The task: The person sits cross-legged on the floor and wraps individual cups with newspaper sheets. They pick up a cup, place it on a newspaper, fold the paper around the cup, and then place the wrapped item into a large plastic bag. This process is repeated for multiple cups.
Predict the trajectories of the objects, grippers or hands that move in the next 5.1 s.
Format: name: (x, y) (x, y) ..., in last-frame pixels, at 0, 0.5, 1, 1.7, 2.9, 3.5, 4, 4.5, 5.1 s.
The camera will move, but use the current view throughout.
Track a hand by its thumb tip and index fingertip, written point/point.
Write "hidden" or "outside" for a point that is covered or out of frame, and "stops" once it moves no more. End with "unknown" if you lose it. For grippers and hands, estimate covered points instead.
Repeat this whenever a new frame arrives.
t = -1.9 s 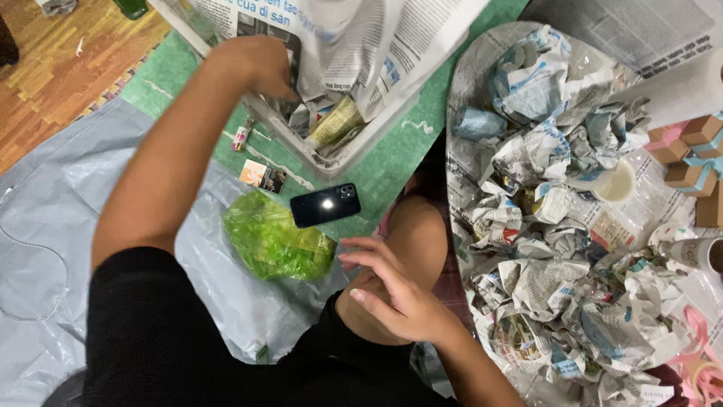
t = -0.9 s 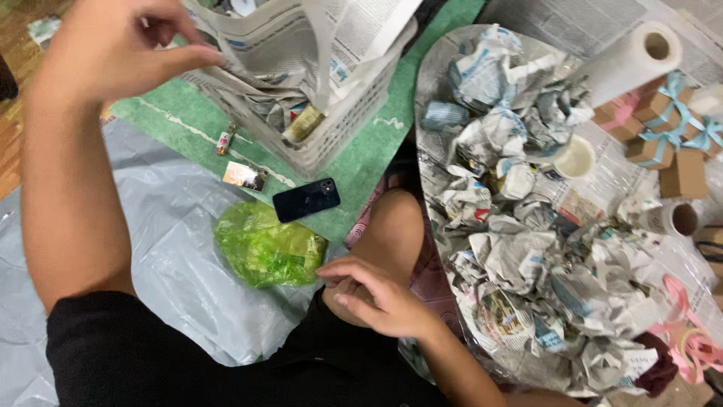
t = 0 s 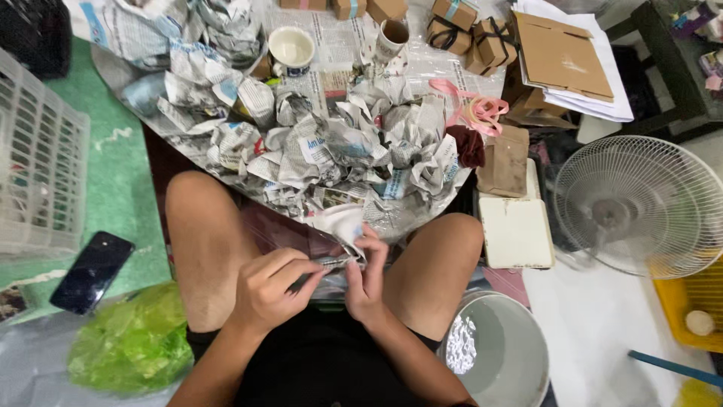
newspaper sheet with blue headlines: (340, 234) (319, 214) (329, 220) (304, 206) (213, 263) (215, 270) (238, 252) (246, 254) (204, 244)
left hand: (320, 270)/(314, 268) (297, 262)/(285, 259) (320, 270)/(309, 268) (214, 248)/(204, 246) (256, 310)/(241, 285) (240, 308)/(236, 294) (250, 295)/(246, 296) (203, 294)/(181, 296) (252, 258)/(240, 239)
right hand: (349, 261)/(357, 242) (361, 246)/(362, 244) (325, 260)/(338, 227) (384, 227)/(381, 232) (284, 258)/(276, 264) (290, 262)/(269, 269) (281, 277)/(281, 238) (294, 279)/(293, 291) (253, 329)/(258, 347)

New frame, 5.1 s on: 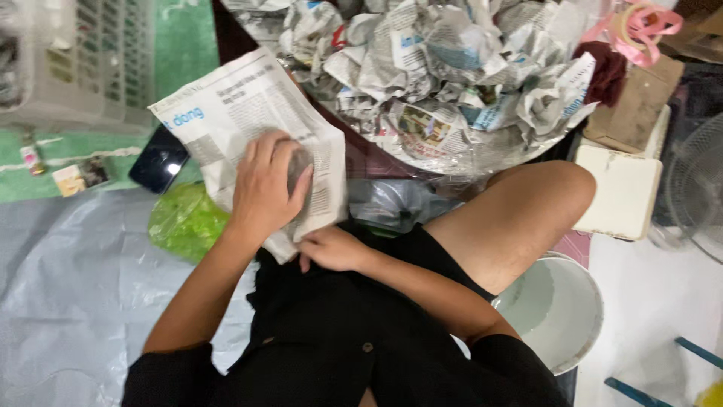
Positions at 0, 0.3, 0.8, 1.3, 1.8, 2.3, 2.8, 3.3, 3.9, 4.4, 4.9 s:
newspaper sheet with blue headlines: (258, 145) (267, 126) (267, 148) (271, 146) (275, 151) (298, 154) (280, 130) (281, 143) (296, 166) (304, 169) (316, 188)
tall brown and white cup: hidden hidden outside outside (413, 19) (267, 77) (270, 79) (273, 112) hidden hidden hidden
left hand: (308, 173)/(297, 149) (334, 189)/(329, 135) (320, 199)/(324, 177) (320, 196)/(324, 184) (329, 207)/(318, 158) (315, 214)/(315, 197) (264, 108)/(248, 50) (260, 134)/(249, 94) (282, 145)/(268, 100) (307, 183)/(297, 146) (313, 206)/(304, 168)
right hand: (296, 244)/(298, 260) (382, 194)/(363, 188) outside outside outside (275, 94)/(279, 44) (280, 105)/(272, 46) (285, 137)/(268, 76) (304, 144)/(284, 118) (318, 171)/(291, 117) (335, 198)/(314, 158)

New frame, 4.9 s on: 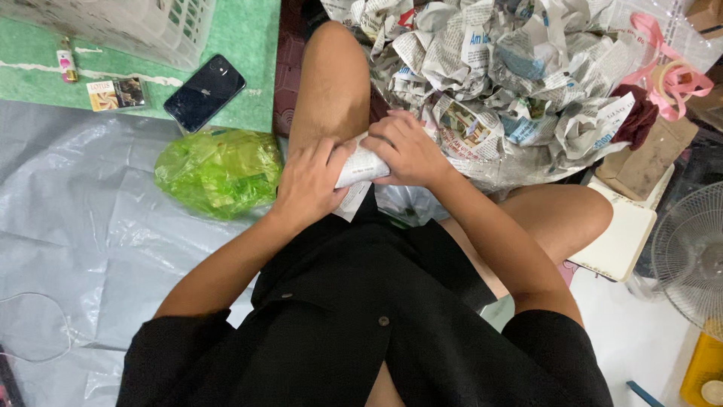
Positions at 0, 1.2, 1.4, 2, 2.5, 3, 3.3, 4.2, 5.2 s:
newspaper sheet with blue headlines: (357, 167) (363, 223) (365, 235) (432, 132) (510, 71) outside outside hidden outside
left hand: (348, 184)/(352, 144) (356, 239)/(347, 196) (368, 241)/(364, 203) (421, 159)/(443, 101) (497, 113)/(546, 28) outside (496, 22)/outside (378, 63)/(409, 60) (121, 36)/outside
right hand: (370, 182)/(363, 137) (373, 248)/(379, 204) (375, 267)/(377, 240) (466, 171)/(473, 118) (530, 110)/(576, 6) (582, 120)/(619, 59) (594, 109)/(629, 59) (493, 171)/(519, 142) (308, 194)/(296, 159)

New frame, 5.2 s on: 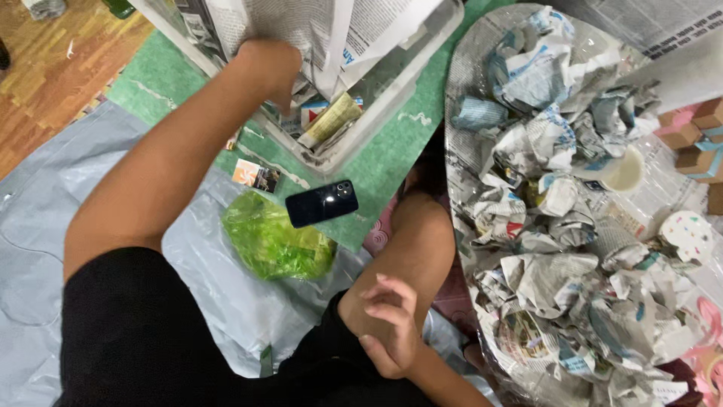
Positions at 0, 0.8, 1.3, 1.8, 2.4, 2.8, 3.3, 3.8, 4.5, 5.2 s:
newspaper sheet with blue headlines: hidden (276, 87) (420, 317) (442, 335) (494, 300) (447, 341) (421, 323) (419, 236) (398, 259) (400, 278)
white saucer with colorful specks: (686, 235) (686, 235) (686, 235) (686, 235) (686, 235) (686, 235) (686, 235) (686, 235) (655, 241) outside
left hand: (279, 115)/(278, 81) (235, 98)/(230, 88) (379, 389)/(375, 377) (463, 402)/(472, 333) (382, 282)/(382, 276) outside/(445, 341) (387, 309)/(405, 295) (435, 214)/(429, 165) (432, 292)/(442, 256) (427, 292)/(441, 266)
right hand: (364, 332)/(374, 305) (367, 326)/(373, 302) (402, 330)/(430, 282) (421, 339)/(438, 309) (503, 325)/(525, 308) (491, 377)/(487, 350) (475, 358)/(486, 344) (474, 282)/(472, 271) (686, 264)/(702, 271) outside

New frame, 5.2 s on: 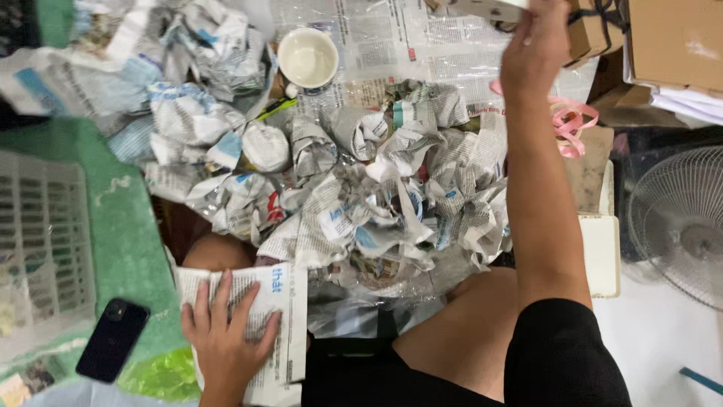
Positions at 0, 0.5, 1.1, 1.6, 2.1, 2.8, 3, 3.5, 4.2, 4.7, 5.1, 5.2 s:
newspaper sheet with blue headlines: (245, 322) (213, 297) (253, 323) (192, 301) (220, 323) (206, 321) (202, 325) (215, 335) (224, 330) (242, 334) (392, 192) (399, 158)
white saucer with colorful specks: (488, 8) (311, 171) (181, 333) (182, 341) (203, 336) hidden hidden hidden hidden hidden hidden hidden
left hand: (273, 309)/(256, 283) (274, 336)/(262, 310) (183, 346)/(185, 343) (160, 331)/(165, 320) (231, 355)/(216, 334) (224, 370)/(226, 341) (152, 359)/(155, 338) (173, 326)/(182, 296) (205, 299)/(193, 287) (199, 334)/(203, 332) (338, 172)/(353, 138) (380, 114)/(418, 101)
right hand: (532, 7)/(539, 2) (372, 152)/(380, 138) (208, 281)/(203, 268) (207, 289)/(195, 276) (245, 279)/(245, 250) (244, 346)/(221, 321) (236, 358)/(213, 325) (231, 363)/(208, 336) (236, 361)/(214, 332) (262, 320)/(271, 286) (404, 185)/(413, 164) (433, 148)/(437, 126)

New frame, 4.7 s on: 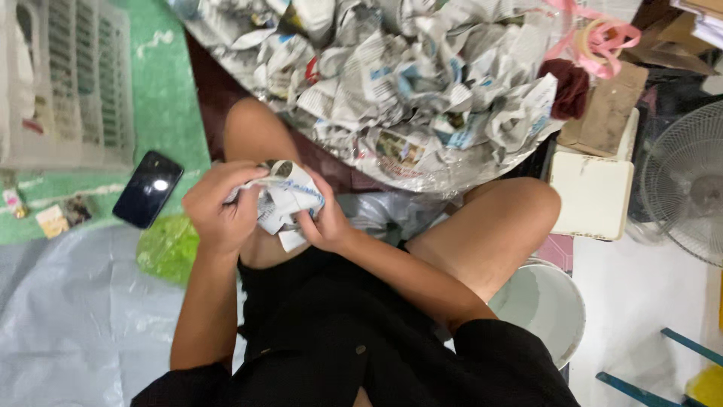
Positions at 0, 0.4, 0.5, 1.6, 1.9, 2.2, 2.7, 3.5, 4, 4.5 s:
newspaper sheet with blue headlines: (282, 200) (449, 71) (457, 51) outside stops
newspaper sheet with green and red print: hidden hidden hidden hidden hidden hidden hidden (50, 141) outside (241, 208)
left hand: (252, 173)/(258, 168) (410, 18)/outside outside outside (346, 141)/(364, 136) (166, 189)/(158, 167) (33, 142)/(19, 123) (45, 113)/(48, 101) outside (182, 189)/(193, 195)
right hand: (296, 208)/(312, 171) (459, 71)/(476, 38) (490, 50)/(500, 18) (495, 24)/outside (399, 81)/(388, 33) (275, 177)/(246, 137) (173, 246)/(139, 224) (190, 249)/(161, 223) (223, 256)/(197, 228) (306, 183)/(306, 177)

